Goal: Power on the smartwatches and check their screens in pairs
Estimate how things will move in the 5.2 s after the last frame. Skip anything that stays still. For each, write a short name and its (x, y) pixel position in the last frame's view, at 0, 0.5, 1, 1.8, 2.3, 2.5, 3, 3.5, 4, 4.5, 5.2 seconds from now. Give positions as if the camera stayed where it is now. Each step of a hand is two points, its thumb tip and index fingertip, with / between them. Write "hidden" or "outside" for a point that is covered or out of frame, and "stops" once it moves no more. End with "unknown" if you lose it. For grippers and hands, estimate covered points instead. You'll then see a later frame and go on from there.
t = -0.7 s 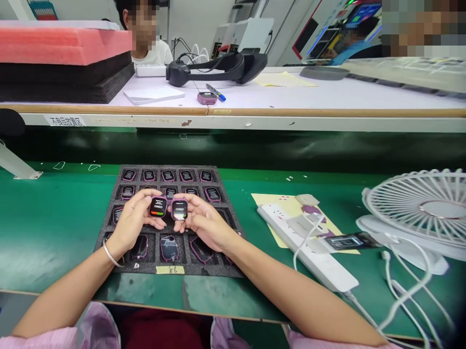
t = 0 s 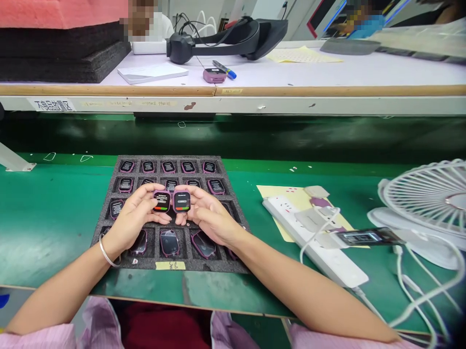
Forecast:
purple smartwatch: (162, 202) (164, 200) (162, 200) (161, 201) (164, 199) (166, 202) (167, 204) (165, 202) (163, 197) (149, 152) hidden
purple smartwatch: (182, 202) (184, 200) (182, 200) (182, 201) (183, 201) (185, 201) (186, 202) (185, 201) (184, 197) (189, 155) outside
left hand: (163, 198)/(163, 188) (165, 203)/(164, 188) (167, 210)/(163, 189) (170, 212)/(163, 190) (170, 212)/(165, 189) (167, 210)/(167, 190) (166, 209)/(167, 193) (166, 211)/(166, 190) (164, 203)/(163, 184) (137, 135)/(150, 128) unknown
right hand: (186, 215)/(176, 190) (186, 212)/(178, 190) (185, 212)/(177, 189) (182, 212)/(175, 190) (181, 211)/(176, 190) (181, 210)/(178, 191) (180, 210)/(179, 193) (182, 211)/(178, 191) (187, 193)/(179, 185) (207, 127)/(180, 135) unknown

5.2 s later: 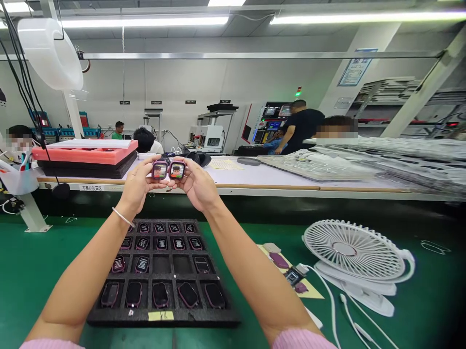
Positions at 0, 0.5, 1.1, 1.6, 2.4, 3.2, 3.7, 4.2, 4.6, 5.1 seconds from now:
purple smartwatch: (159, 170) (161, 164) (160, 165) (155, 192) (155, 255) (157, 261) (154, 258) (157, 262) stops
purple smartwatch: (177, 171) (181, 165) (180, 166) (173, 193) (169, 254) (172, 258) stops
left hand: (155, 164)/(160, 157) (152, 160)/(162, 148) (166, 175)/(163, 149) (165, 200)/(156, 179) (161, 257)/(158, 243) (161, 261)/(160, 249) (158, 263)/(156, 244) (157, 261)/(158, 246) (156, 256)/(159, 247) (157, 256)/(158, 247)
right hand: (184, 157)/(174, 160) (181, 169)/(177, 155) (181, 177)/(177, 154) (172, 201)/(168, 183) (169, 257)/(164, 244) (170, 263)/(167, 250) (173, 268)/(167, 248) (173, 264)/(169, 248) (171, 263)/(169, 250) (172, 266)/(168, 249)

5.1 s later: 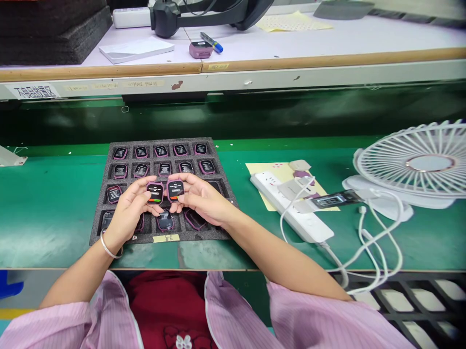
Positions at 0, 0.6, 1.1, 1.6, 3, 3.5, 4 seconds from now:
purple smartwatch: (175, 190) (175, 190) (192, 207) (229, 246) (189, 191) (189, 191) hidden
purple smartwatch: (106, 220) (106, 220) (106, 220) hidden hidden (112, 220) (142, 169)
purple smartwatch: (212, 189) (212, 189) (212, 189) (212, 189) hidden (211, 188) (162, 178)
right hand: (175, 199)/(170, 179) (175, 208)/(169, 176) (306, 340)/(229, 260) (217, 262)/(210, 218) (188, 197)/(181, 176) (208, 190)/(216, 188) (162, 174)/(156, 169)

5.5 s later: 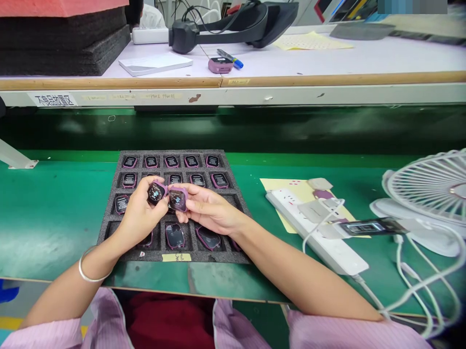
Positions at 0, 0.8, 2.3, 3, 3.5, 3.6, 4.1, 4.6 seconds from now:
purple smartwatch: (156, 193) (156, 193) (157, 193) (163, 191) stops
purple smartwatch: (177, 199) (178, 199) (179, 200) (184, 192) stops
left hand: (165, 197)/(162, 181) (166, 197)/(163, 181) (167, 197)/(164, 181) (162, 184)/(164, 177) (168, 195)/(165, 182) (168, 197)/(166, 182) (169, 198)/(166, 183) (168, 202)/(166, 183)
right hand: (185, 204)/(169, 188) (186, 205)/(171, 188) (186, 203)/(171, 188) (184, 191)/(178, 179) (183, 196)/(178, 181) (182, 197)/(179, 181) (181, 198)/(177, 183) (180, 203)/(178, 182)

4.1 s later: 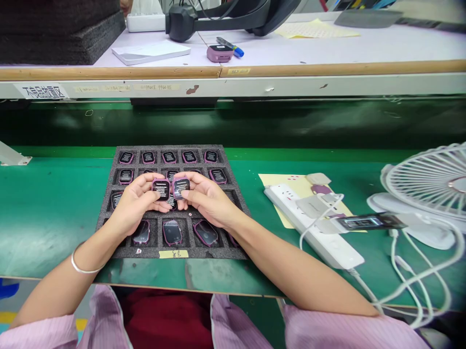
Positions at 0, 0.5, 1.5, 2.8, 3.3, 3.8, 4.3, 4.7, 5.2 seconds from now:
purple smartwatch: (161, 189) (161, 189) (163, 192) hidden (134, 184) (147, 177) (155, 181) stops
purple smartwatch: (181, 187) (181, 187) (183, 189) (173, 195) (240, 295) (174, 184) stops
right hand: (177, 194)/(173, 179) (176, 200)/(174, 178) (178, 197)/(176, 181) (174, 215)/(166, 181) outside/(180, 256) (177, 179)/(170, 174) (178, 186)/(173, 172) (177, 189)/(172, 171) (178, 193)/(171, 171)

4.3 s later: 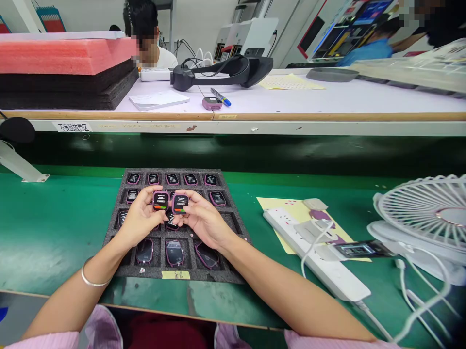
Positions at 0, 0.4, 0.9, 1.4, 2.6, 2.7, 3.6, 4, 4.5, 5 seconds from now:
right hand: (182, 208)/(177, 194) (181, 210)/(176, 193) (181, 213)/(175, 193) (182, 214)/(175, 193) (181, 217)/(174, 193) (179, 214)/(173, 193) (176, 213)/(176, 195) (178, 215)/(176, 195) (183, 209)/(181, 185) (181, 211)/(179, 187)

